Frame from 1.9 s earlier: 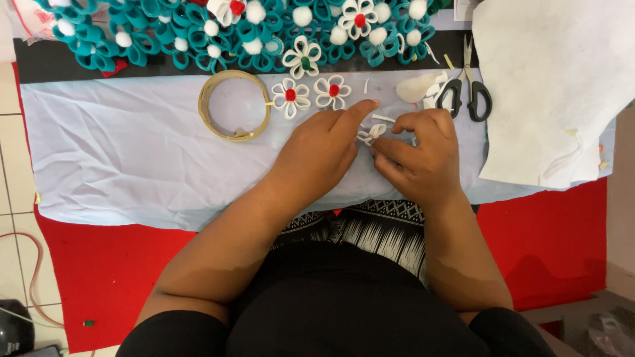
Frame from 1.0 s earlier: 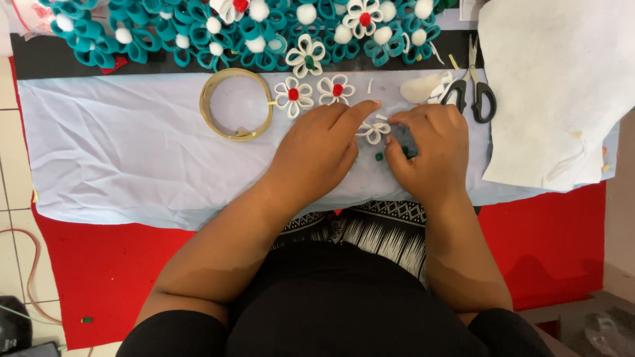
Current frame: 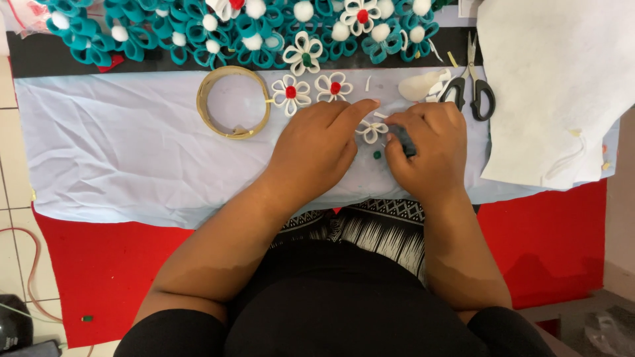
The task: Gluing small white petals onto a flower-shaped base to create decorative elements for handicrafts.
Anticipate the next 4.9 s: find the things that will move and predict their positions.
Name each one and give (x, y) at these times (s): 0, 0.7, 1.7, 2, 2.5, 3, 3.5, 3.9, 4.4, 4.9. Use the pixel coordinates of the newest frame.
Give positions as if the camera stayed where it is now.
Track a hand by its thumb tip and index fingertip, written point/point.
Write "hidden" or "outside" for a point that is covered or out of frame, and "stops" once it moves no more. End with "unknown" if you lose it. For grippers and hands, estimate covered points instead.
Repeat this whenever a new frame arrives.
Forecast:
unfinished white looped-petal flower: (372, 131) (372, 130) (372, 128) (380, 126) (379, 153) (353, 153) (351, 156) (352, 156) (360, 139) (362, 127)
left hand: (351, 127)/(372, 100) (354, 131)/(374, 101) (351, 132)/(374, 101) (346, 118)/(359, 99) (340, 113)/(357, 100) (338, 130)/(365, 106) (332, 140)/(375, 114) (340, 140)/(373, 112) (340, 129)/(362, 100) (344, 126)/(360, 101)
right hand: (392, 128)/(386, 122) (392, 129)/(386, 120) (378, 135)/(379, 137) (386, 133)/(387, 138) (389, 165)/(390, 164) (437, 122)/(431, 128) (461, 110)/(459, 114) (460, 109)/(458, 114) (479, 104)/(476, 101) (430, 96)/(440, 108)

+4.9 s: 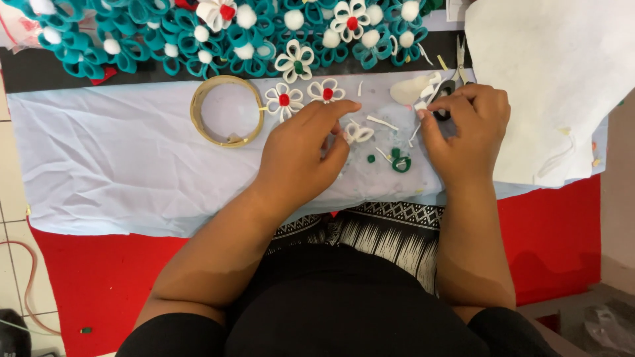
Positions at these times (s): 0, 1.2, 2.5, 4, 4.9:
small white glue bottle: (409, 89) (409, 89) (412, 86) (401, 121) (403, 121)
long thin white felt strip: (416, 130) (433, 97) stops
left hand: (339, 132)/(355, 107) (365, 148)/(379, 147) (358, 127)/(367, 118) (346, 127)/(348, 96) (346, 127)/(349, 96)
right hand: (423, 100)/(434, 111) (378, 155)/(378, 153) (396, 94)/(428, 86) (423, 102)/(404, 117) (432, 102)/(412, 117)

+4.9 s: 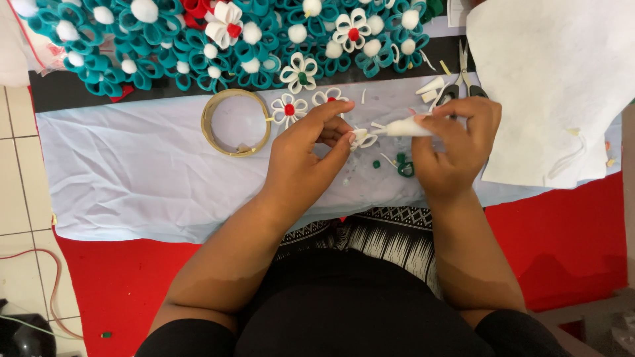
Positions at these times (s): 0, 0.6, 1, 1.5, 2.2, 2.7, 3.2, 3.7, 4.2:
small white glue bottle: (407, 127) (407, 127) (414, 125) (417, 131) (416, 134) (435, 106) (438, 107) (439, 107) (383, 136)
left hand: (350, 135)/(352, 105) (350, 134)/(352, 105) (362, 141)/(373, 122) (355, 142)/(372, 125) (364, 139)/(378, 128) (349, 150)/(359, 117) (344, 158)/(353, 124) stops
right hand: (435, 108)/(416, 123) (433, 107)/(417, 125) (432, 102)/(419, 120) (444, 116)/(425, 128) (425, 109)/(424, 127) (425, 100)/(440, 106) (422, 101)/(441, 106) (423, 100)/(442, 106) (372, 141)/(379, 128)

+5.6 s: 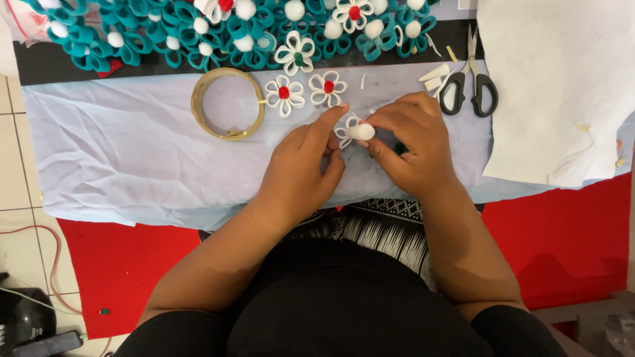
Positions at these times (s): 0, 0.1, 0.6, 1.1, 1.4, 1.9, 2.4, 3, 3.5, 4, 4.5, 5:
small white glue bottle: (362, 132) (363, 133) (364, 133) (384, 123) (399, 113) (395, 116) (397, 115) (401, 134) (398, 134) (401, 124) (401, 126) (408, 114)
left hand: (335, 150)/(344, 106) (336, 149)/(344, 105) (340, 145)/(348, 105) (346, 149)/(351, 110) (344, 149)/(349, 110) (338, 144)/(341, 104) (339, 144)/(342, 104) (346, 145)/(343, 104) (347, 141)/(341, 103) (344, 138)/(340, 100) (344, 138)/(340, 100) (341, 142)/(345, 104)
right hand: (357, 132)/(362, 124) (355, 134)/(361, 125) (358, 131)/(363, 125) (373, 127)/(385, 116) (387, 117)/(403, 111) (387, 118)/(408, 127) (389, 120)/(410, 119) (415, 130)/(413, 131) (416, 130)/(408, 133) (411, 123)/(410, 120) (405, 128)/(411, 121) (402, 121)/(420, 117)

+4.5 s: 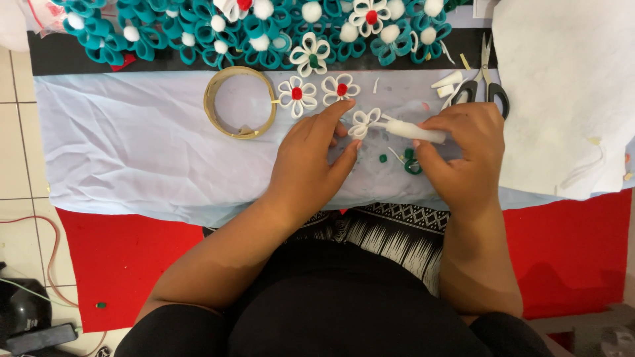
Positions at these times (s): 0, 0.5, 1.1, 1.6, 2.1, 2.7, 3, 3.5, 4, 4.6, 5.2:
small white glue bottle: (412, 131) (419, 119) (382, 105) (381, 107) (404, 111) (409, 110) (404, 101) (423, 81) stops
left hand: (355, 140)/(352, 102) (350, 144)/(357, 106) (353, 142)/(356, 103) (361, 137)/(357, 99) (363, 144)/(361, 95) (365, 142)/(366, 94) stops
right hand: (415, 133)/(422, 126) (413, 125)/(432, 123) (380, 110)/(392, 104) (379, 118)/(396, 113) (397, 112)/(417, 114) (408, 115)/(423, 116) (405, 108)/(420, 105) (417, 126)/(441, 117) (384, 120)/(381, 116) (382, 117)/(380, 113) (383, 120)/(381, 104)

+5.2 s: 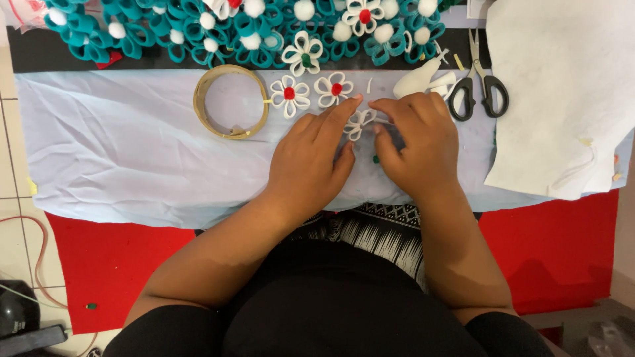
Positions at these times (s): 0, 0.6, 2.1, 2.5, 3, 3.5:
right hand: (376, 120)/(373, 103) (378, 117)/(372, 108) (380, 125)/(383, 110) (381, 119)/(379, 115) (380, 118)/(381, 115) (376, 124)/(380, 108)

